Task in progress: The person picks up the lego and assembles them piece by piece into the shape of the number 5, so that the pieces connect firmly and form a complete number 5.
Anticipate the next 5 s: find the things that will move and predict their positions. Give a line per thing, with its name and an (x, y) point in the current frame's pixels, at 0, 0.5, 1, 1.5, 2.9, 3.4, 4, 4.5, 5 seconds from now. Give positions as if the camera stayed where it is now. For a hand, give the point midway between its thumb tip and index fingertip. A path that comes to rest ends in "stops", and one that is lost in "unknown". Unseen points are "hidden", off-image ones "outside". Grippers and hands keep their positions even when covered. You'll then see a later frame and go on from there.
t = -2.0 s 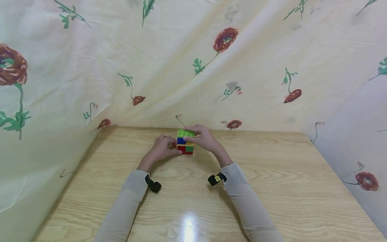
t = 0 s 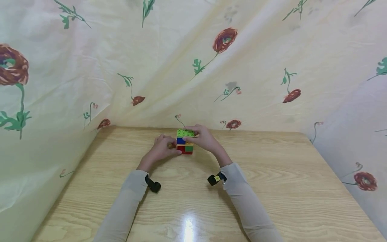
lime green flat lego plate: (186, 134) (186, 133) (185, 134) (186, 134) (193, 129) (195, 130) (197, 133) (198, 135) (199, 135)
red, green, yellow and blue lego stack: (185, 146) (185, 146) (185, 146) (186, 146) (192, 144) (194, 146) (196, 149) (198, 151) (199, 151)
left hand: (185, 151) (186, 151) (185, 151) (186, 150) (190, 150) (193, 154) (195, 160) (198, 163) (198, 162)
right hand: (189, 134) (192, 134) (197, 134) (198, 134) (204, 130) (207, 131) (209, 133) stops

